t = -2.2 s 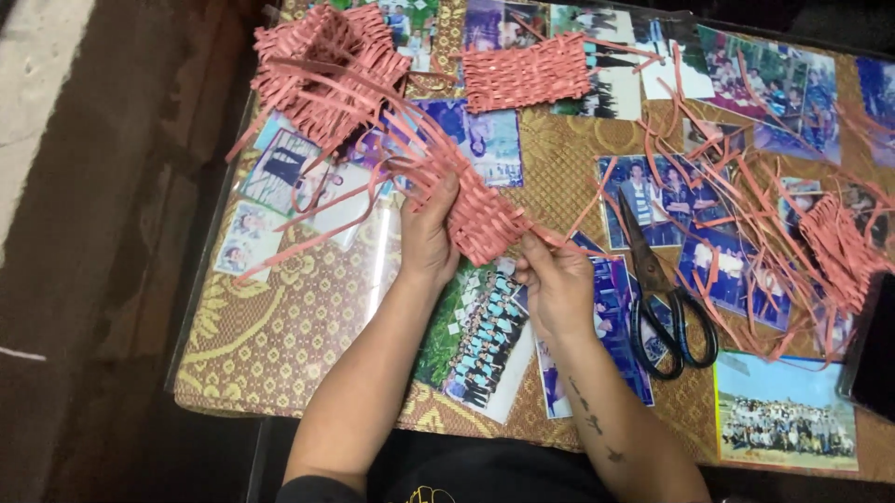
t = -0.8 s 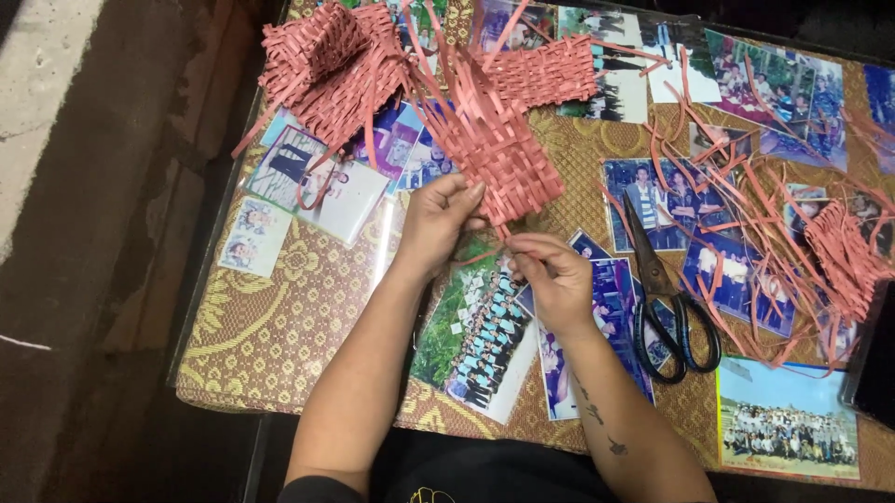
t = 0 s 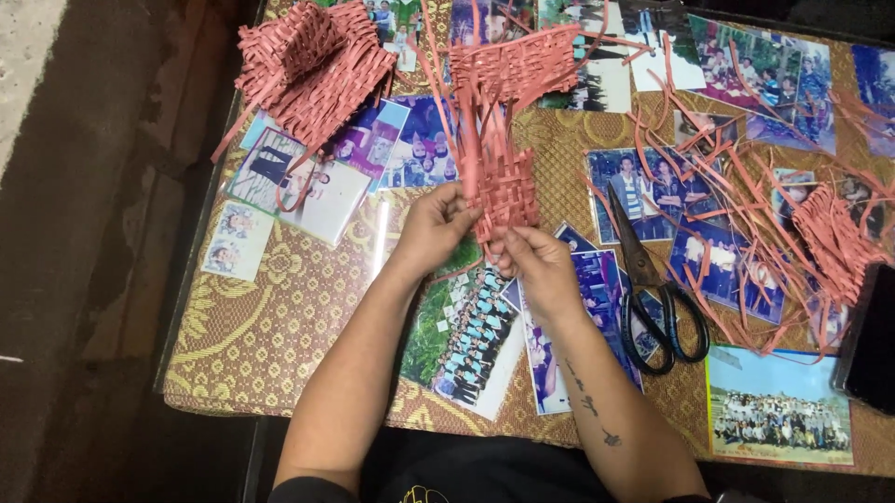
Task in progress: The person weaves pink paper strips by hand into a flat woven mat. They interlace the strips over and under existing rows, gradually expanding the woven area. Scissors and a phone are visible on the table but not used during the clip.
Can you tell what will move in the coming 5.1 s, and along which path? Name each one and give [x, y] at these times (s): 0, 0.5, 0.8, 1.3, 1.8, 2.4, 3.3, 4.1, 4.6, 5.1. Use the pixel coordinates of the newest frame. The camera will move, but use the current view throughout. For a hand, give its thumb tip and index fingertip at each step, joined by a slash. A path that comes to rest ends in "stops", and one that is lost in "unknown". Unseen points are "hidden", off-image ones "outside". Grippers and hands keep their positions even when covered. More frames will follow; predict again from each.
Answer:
partly woven pink paper mat with loose strip ends: [499, 182] [493, 178] [496, 186] [498, 187] [498, 190] [503, 187] [507, 186] [502, 188] [503, 180] [534, 212]
left hand: [478, 214]/[483, 198] [473, 210]/[472, 202] [477, 215]/[477, 206] [468, 202]/[473, 202] [479, 213]/[474, 212] [492, 220]/[487, 214] [485, 215]/[481, 213] [479, 206]/[484, 221] [486, 210]/[491, 220] [505, 239]/[510, 244]
right hand: [509, 232]/[498, 230] [495, 236]/[490, 240] [498, 239]/[494, 246] [511, 228]/[507, 235] [497, 234]/[496, 242] [505, 238]/[504, 244] [502, 232]/[504, 236] [502, 241]/[508, 240] [501, 241]/[503, 234] [512, 230]/[519, 210]

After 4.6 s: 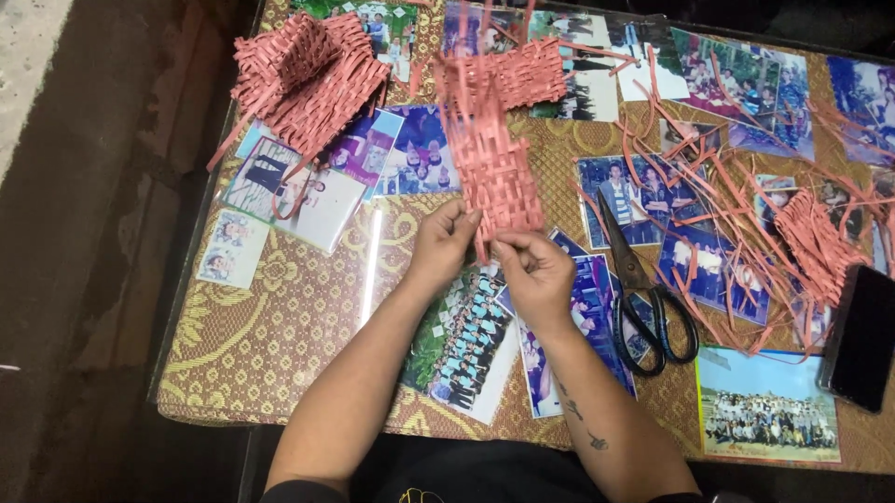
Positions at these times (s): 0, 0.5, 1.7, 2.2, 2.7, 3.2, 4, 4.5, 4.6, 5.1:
partly woven pink paper mat with loose strip ends: [498, 184] [528, 215] [547, 252] [545, 245] [517, 232] [503, 223] [510, 204] stops
left hand: [481, 214]/[486, 223] [501, 242]/[505, 246] [514, 265]/[521, 274] [514, 259]/[521, 260] [491, 237]/[505, 236] [485, 219]/[487, 220] [480, 206]/[476, 218] [490, 217]/[485, 225] [490, 215]/[485, 223] [476, 205]/[473, 222]
right hand: [496, 244]/[498, 237] [507, 233]/[513, 214] [572, 218]/[570, 230] [562, 214]/[572, 213] [526, 231]/[511, 231] [534, 232]/[512, 233] [499, 244]/[498, 248] [504, 244]/[499, 245] stops

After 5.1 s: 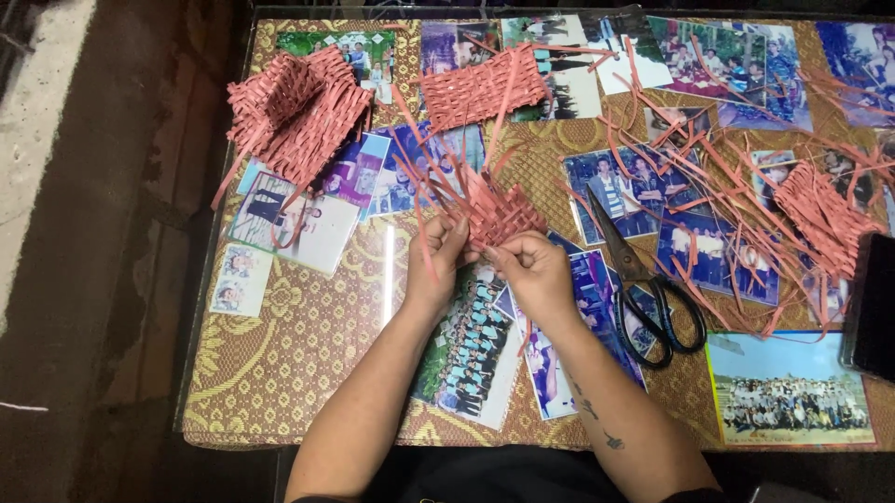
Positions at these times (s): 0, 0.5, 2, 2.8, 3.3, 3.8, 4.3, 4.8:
partly woven pink paper mat with loose strip ends: [498, 214] [501, 208] [503, 214] [497, 207] [492, 208] [495, 210] [504, 241] [513, 274]
left hand: [464, 218]/[464, 235] [472, 223]/[473, 236] [463, 231]/[464, 241] [459, 221]/[460, 236] [458, 216]/[466, 233] [473, 233]/[483, 237] [497, 246]/[502, 231] [498, 258]/[507, 250]
right hand: [495, 250]/[496, 252] [499, 244]/[502, 257] [495, 248]/[497, 256] [483, 247]/[488, 243] [493, 250]/[492, 243] [488, 247]/[491, 240] [497, 247]/[506, 241] [518, 228]/[525, 211]

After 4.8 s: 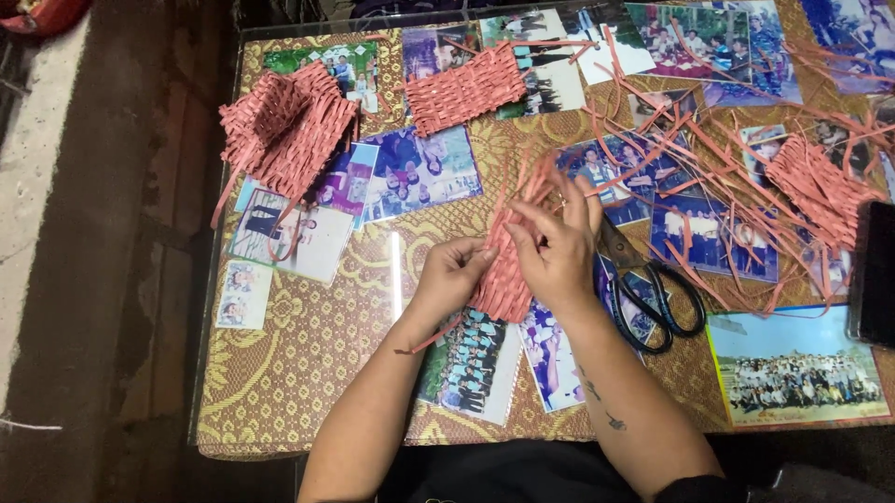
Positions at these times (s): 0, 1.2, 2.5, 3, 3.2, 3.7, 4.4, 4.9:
partly woven pink paper mat with loose strip ends: [509, 265] [520, 265] [484, 202] [428, 172] [434, 176] [446, 188] [431, 212] [423, 209]
left hand: [494, 252]/[502, 243] [503, 259]/[515, 268] [477, 251]/[478, 237] [445, 217]/[446, 216] [457, 217]/[456, 212] [468, 221]/[480, 209] [452, 223]/[452, 204] [443, 223]/[434, 197]
right hand: [510, 219]/[515, 203] [536, 205]/[546, 199] [501, 222]/[501, 218] [482, 252]/[481, 237] [458, 276]/[447, 263] [483, 247]/[485, 238] [501, 239]/[489, 238] [545, 220]/[548, 201]

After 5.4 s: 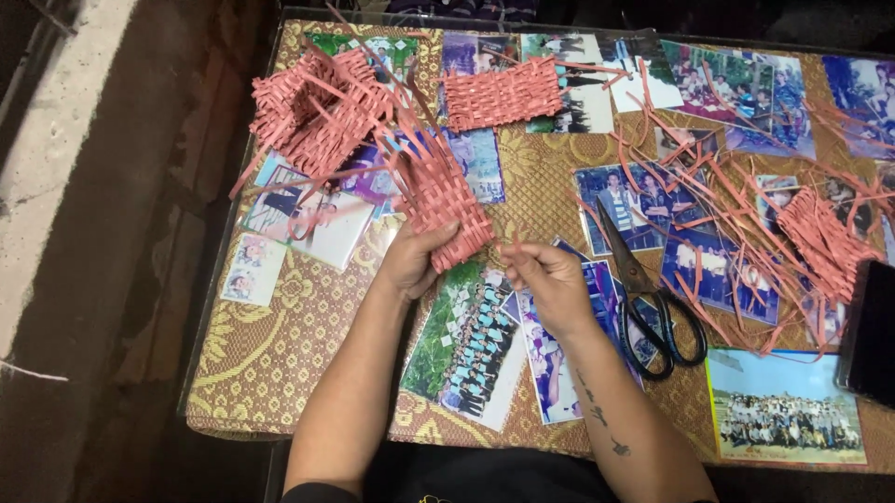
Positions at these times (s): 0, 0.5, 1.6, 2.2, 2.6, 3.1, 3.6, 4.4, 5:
partly woven pink paper mat with loose strip ends: [446, 210] [451, 217] [461, 221] [475, 221] [462, 215] [465, 218] [473, 224] [471, 226] [461, 221]
left hand: [457, 220]/[455, 199] [461, 224]/[462, 208] [481, 231]/[478, 228] [502, 230]/[495, 235] [487, 229]/[484, 223] [483, 234]/[481, 221] [496, 236]/[492, 228] [497, 242]/[496, 231] [459, 218]/[470, 210]
right hand: [518, 250]/[505, 247] [505, 257]/[501, 261] [508, 251]/[508, 254] [515, 246]/[515, 247] [506, 247]/[513, 238] [509, 247]/[523, 241] [513, 247]/[526, 241] [509, 252]/[512, 248] [501, 252]/[501, 246]

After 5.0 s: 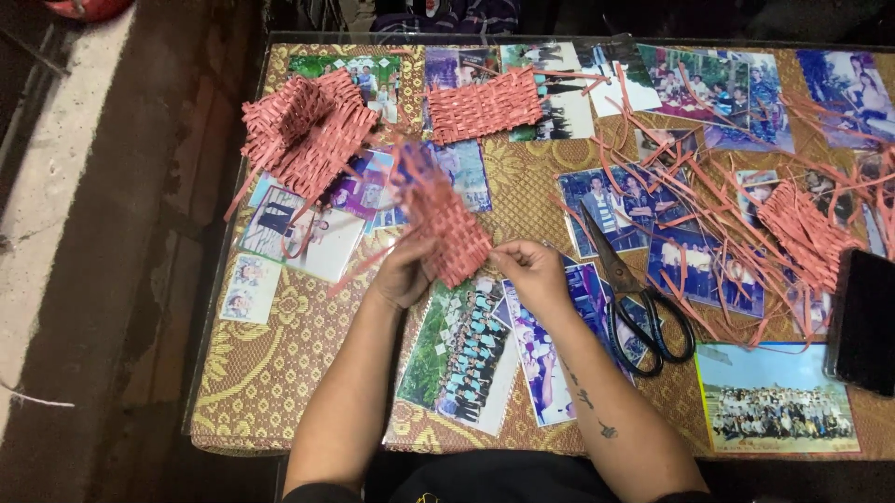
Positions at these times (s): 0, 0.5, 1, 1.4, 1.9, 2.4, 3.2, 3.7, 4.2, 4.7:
partly woven pink paper mat with loose strip ends: [449, 229] [447, 232] [458, 236] [465, 243] [455, 233] [457, 235] [459, 237] [450, 228] stops
left hand: [446, 227]/[456, 218] [462, 232]/[456, 218] [473, 234]/[467, 223] [478, 237]/[478, 230] [460, 229]/[460, 221] [467, 236]/[465, 220] [464, 230]/[463, 219] [459, 223]/[459, 217] [446, 219]/[448, 212] [445, 221]/[451, 212]
right hand: [490, 257]/[491, 251] [488, 256]/[489, 257] [495, 251]/[496, 245] [502, 251]/[494, 256] [492, 253]/[503, 250] [501, 248]/[506, 247] [497, 259]/[510, 256] [496, 250]/[503, 241] [494, 248]/[495, 245] [493, 253]/[491, 253]

